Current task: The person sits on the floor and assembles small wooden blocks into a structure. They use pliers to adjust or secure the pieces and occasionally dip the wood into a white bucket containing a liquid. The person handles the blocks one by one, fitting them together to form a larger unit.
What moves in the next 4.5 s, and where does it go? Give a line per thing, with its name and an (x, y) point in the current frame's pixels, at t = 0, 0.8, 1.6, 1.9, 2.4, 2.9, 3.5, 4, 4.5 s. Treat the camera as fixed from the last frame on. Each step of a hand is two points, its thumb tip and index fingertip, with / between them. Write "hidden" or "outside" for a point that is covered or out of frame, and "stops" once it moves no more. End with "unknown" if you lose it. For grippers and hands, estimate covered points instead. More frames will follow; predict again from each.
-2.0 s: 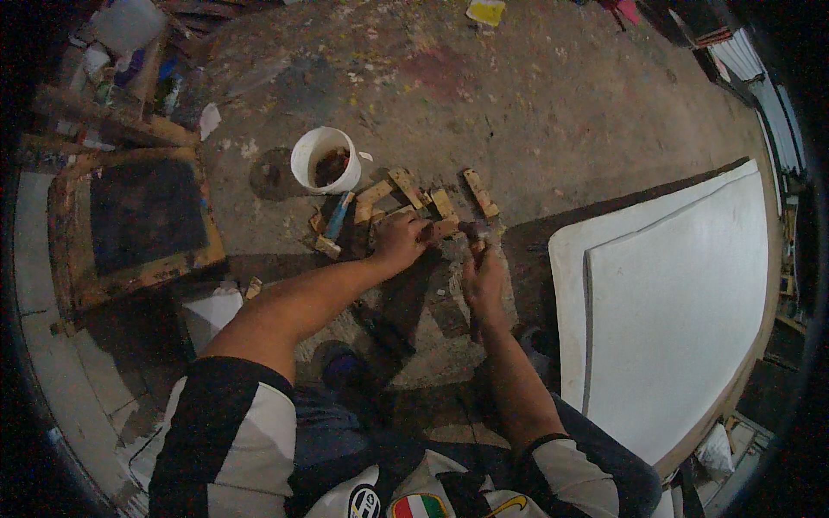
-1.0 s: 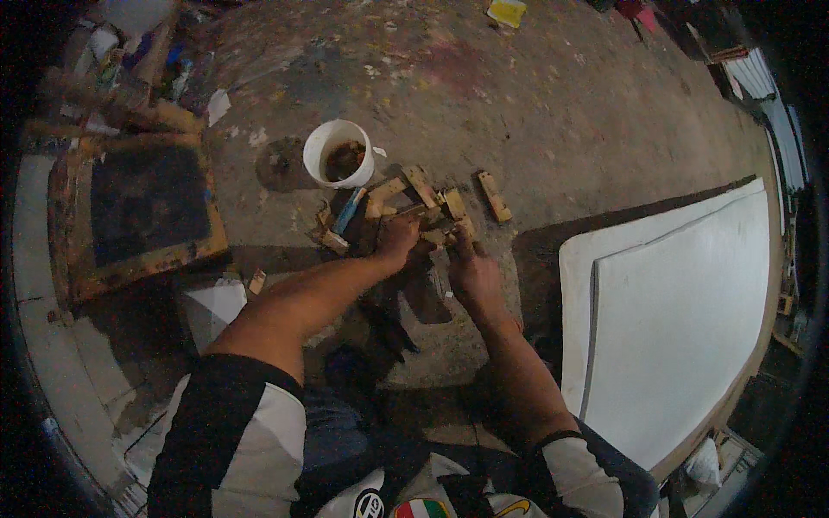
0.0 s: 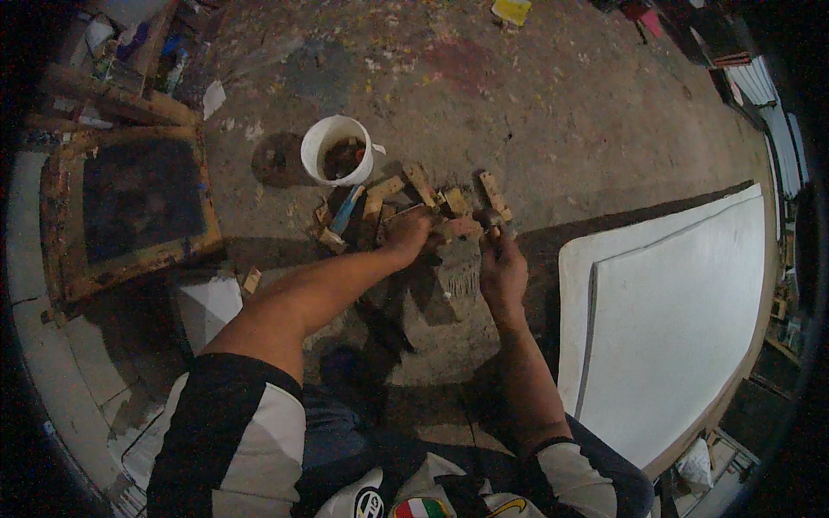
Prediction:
hammer with reddish handle: (495, 240) (496, 240) (472, 251) (477, 246) (480, 259) (494, 251) (497, 215) (490, 209) (502, 212)
long wooden block with holes: (456, 229) (457, 221) (436, 217) (436, 227) (459, 208) (471, 201) (460, 203) (459, 211) (471, 205)
left hand: (434, 224)/(432, 217) (443, 234)/(433, 224) (424, 230)/(424, 225) (429, 251)/(423, 226) (447, 228)/(444, 208) (455, 215)/(457, 197) (441, 215)/(448, 208) (450, 204)/(451, 203) (457, 215)/(458, 205)
right hand: (488, 238)/(495, 228) (484, 245)/(497, 229) (465, 256)/(478, 237) (470, 251)/(484, 233) (473, 264)/(484, 241) (485, 257)/(497, 241) (494, 224)/(502, 207) (487, 218)/(496, 200) (494, 225)/(505, 207)

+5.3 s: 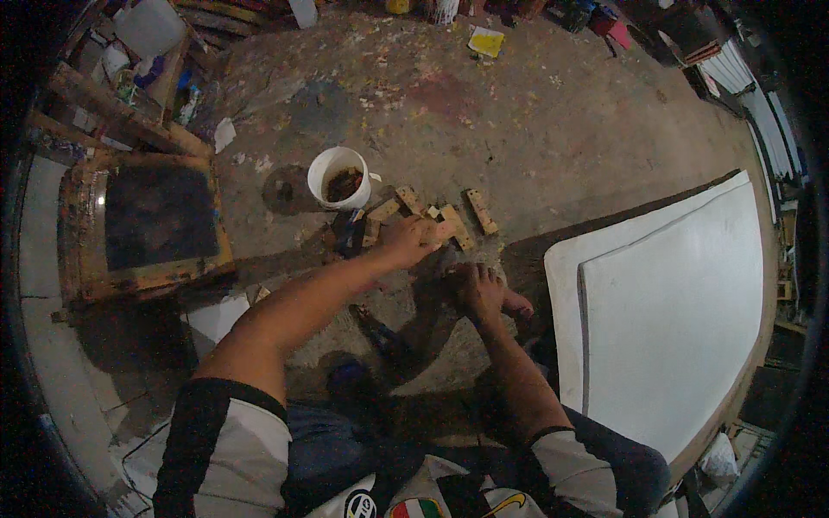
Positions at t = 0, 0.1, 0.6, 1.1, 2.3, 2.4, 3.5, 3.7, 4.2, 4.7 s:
hammer with reddish handle: (499, 293) (491, 292) (508, 221) (501, 209) (502, 216) (504, 213) (500, 293) (466, 302) stops
dark-handled pliers: (381, 334) (381, 334) (381, 334) (381, 334) (381, 334) (381, 334) (381, 334) (381, 334) (361, 340) (342, 242)
long wooden block with holes: (440, 232) (442, 224) (454, 216) (459, 217) (460, 214) (459, 214) (434, 179) (412, 171) (360, 167) (353, 174)
left hand: (430, 246)/(427, 228) (437, 242)/(434, 224) (441, 231)/(436, 221) (439, 231)/(437, 224) (440, 225)/(441, 219) (441, 225)/(443, 219) (429, 187)/(433, 180) (397, 172)/(414, 171) (340, 159)/(360, 162) (331, 175)/(347, 176)
right hand: (458, 281)/(468, 261) (467, 270)/(479, 257) (491, 232)/(499, 221) (487, 225)/(496, 212) (487, 224)/(491, 218) (490, 222)/(493, 217) (449, 288)/(457, 257) (391, 323)/(399, 291) (367, 346)/(363, 318) (356, 226)/(359, 212)

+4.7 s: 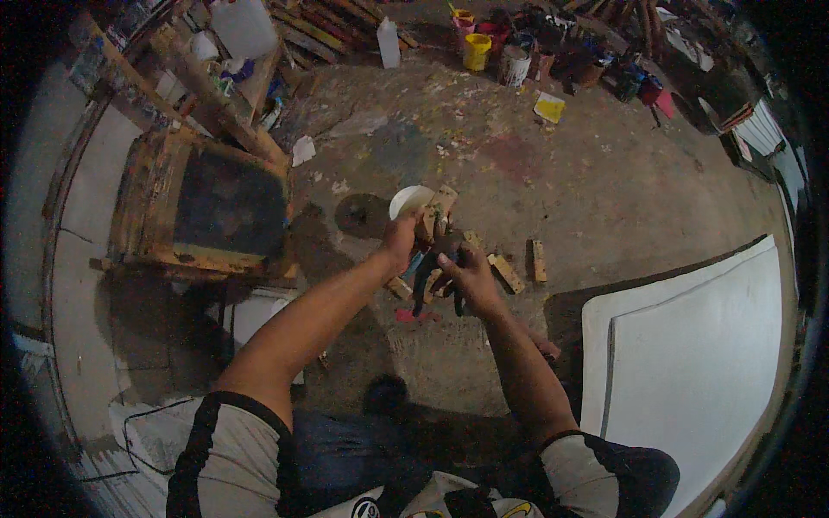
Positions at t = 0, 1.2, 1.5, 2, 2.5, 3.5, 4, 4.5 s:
dark-handled pliers: (439, 263) (440, 281) (434, 283) (433, 256) (407, 261) (425, 249) (422, 255) (426, 272)
long wooden block with holes: (437, 212) (441, 230) (438, 233) (399, 230) (403, 225) (379, 227) (387, 243) (394, 249)
left hand: (418, 209)/(430, 212) (438, 213)/(441, 226) (423, 216)/(437, 223) (387, 204)/(410, 220) (390, 208)/(409, 218) (372, 215)/(379, 211) (393, 216)/(394, 227) (396, 246)/(405, 243)
right hand: (440, 256)/(441, 246) (437, 276)/(433, 277) (430, 274)/(428, 280) (431, 240)/(430, 245) (415, 249)/(409, 263) (418, 240)/(416, 251) (428, 245)/(424, 256) (427, 259)/(421, 271)

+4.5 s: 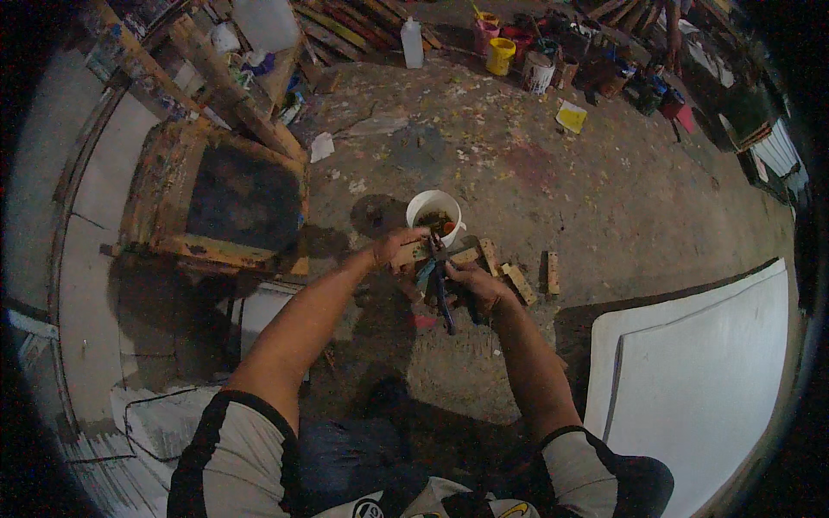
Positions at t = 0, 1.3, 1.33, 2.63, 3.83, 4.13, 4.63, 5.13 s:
dark-handled pliers: (443, 278) (432, 269) (433, 269) (439, 293) (443, 289) (433, 297) (444, 260) (446, 321)
long wooden block with holes: (413, 251) (410, 238) (411, 239) (422, 260) (432, 213) (423, 232) (399, 232) (416, 278)
left hand: (415, 249)/(424, 246) (403, 250)/(404, 233) (405, 251)/(406, 235) (414, 274)/(412, 264) (430, 191)/(438, 220) (434, 208)/(423, 229) (402, 195)/(408, 216) (421, 255)/(422, 252)
right hand: (445, 265)/(438, 276) (440, 255)/(436, 267) (439, 256)/(436, 268) (427, 298)/(432, 295) (431, 301)/(430, 293) (420, 295)/(419, 296) (438, 235)/(436, 250) (436, 312)/(437, 315)

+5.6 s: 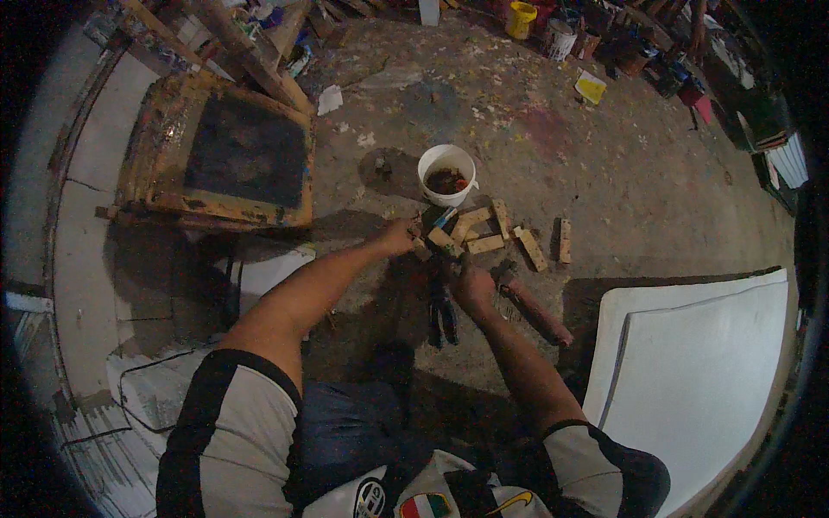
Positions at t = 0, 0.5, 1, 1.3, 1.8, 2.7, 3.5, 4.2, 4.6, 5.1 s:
hammer with reddish handle: (532, 307) (532, 307) (532, 307) (551, 318) (569, 286) (602, 279) (618, 254) (619, 251) (617, 239) (607, 238)
short pale wooden block: (418, 246) (412, 257) (428, 255) (487, 240) (517, 241) (544, 245) (558, 251) (557, 246) (558, 248) (556, 253)
left hand: (415, 238)/(415, 228) (405, 263)/(412, 243) (428, 264)/(429, 245) (485, 246)/(486, 227) (518, 245)/(515, 229) (539, 248)/(534, 237) (545, 257)/(544, 239) (555, 256)/(543, 237) stops
right hand: (445, 277)/(460, 255) (439, 270)/(453, 257) (441, 298)/(454, 289) (502, 289)/(520, 274) (542, 290)/(549, 289) (566, 275)/(571, 280) (589, 263)/(594, 256) (584, 269)/(594, 263) (577, 265)/(587, 252) (571, 264)/(577, 257)

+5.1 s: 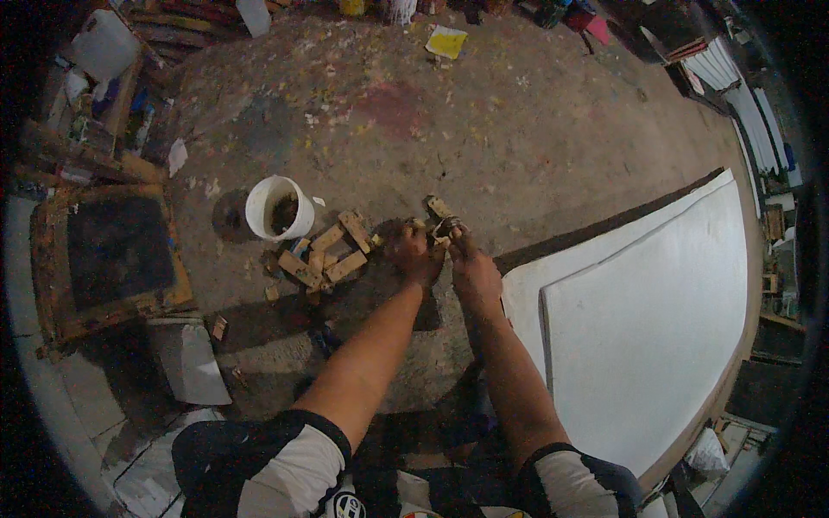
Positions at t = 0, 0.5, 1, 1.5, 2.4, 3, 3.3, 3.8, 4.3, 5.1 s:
hammer with reddish handle: (456, 238) (458, 246) (446, 247) (447, 231) (511, 344) (469, 406) stops
dark-handled pliers: (321, 338) (321, 338) (321, 338) (321, 338) (325, 348) (327, 354) (344, 342) (369, 290) (381, 280) (389, 285)
short pale wooden block: (440, 238) (443, 234) (440, 227) (446, 228) (427, 225) (351, 210) (348, 218) (352, 212) (362, 226) (371, 230)
left hand: (445, 240)/(428, 224) (445, 242)/(430, 226) (442, 239)/(426, 226) (443, 241)/(430, 227) (429, 221)/(426, 224) (340, 202)/(355, 208) (340, 208)/(355, 214) (342, 196)/(356, 192) (356, 208)/(373, 212) (362, 203)/(383, 210)
right hand: (455, 249)/(464, 237) (462, 234)/(468, 218) (453, 214)/(456, 201) (464, 238)/(468, 209) (460, 266)/(487, 243) (331, 351)/(339, 323) (345, 335)/(348, 324) (387, 266)/(377, 259) (397, 256)/(385, 251) (395, 253)/(387, 250)

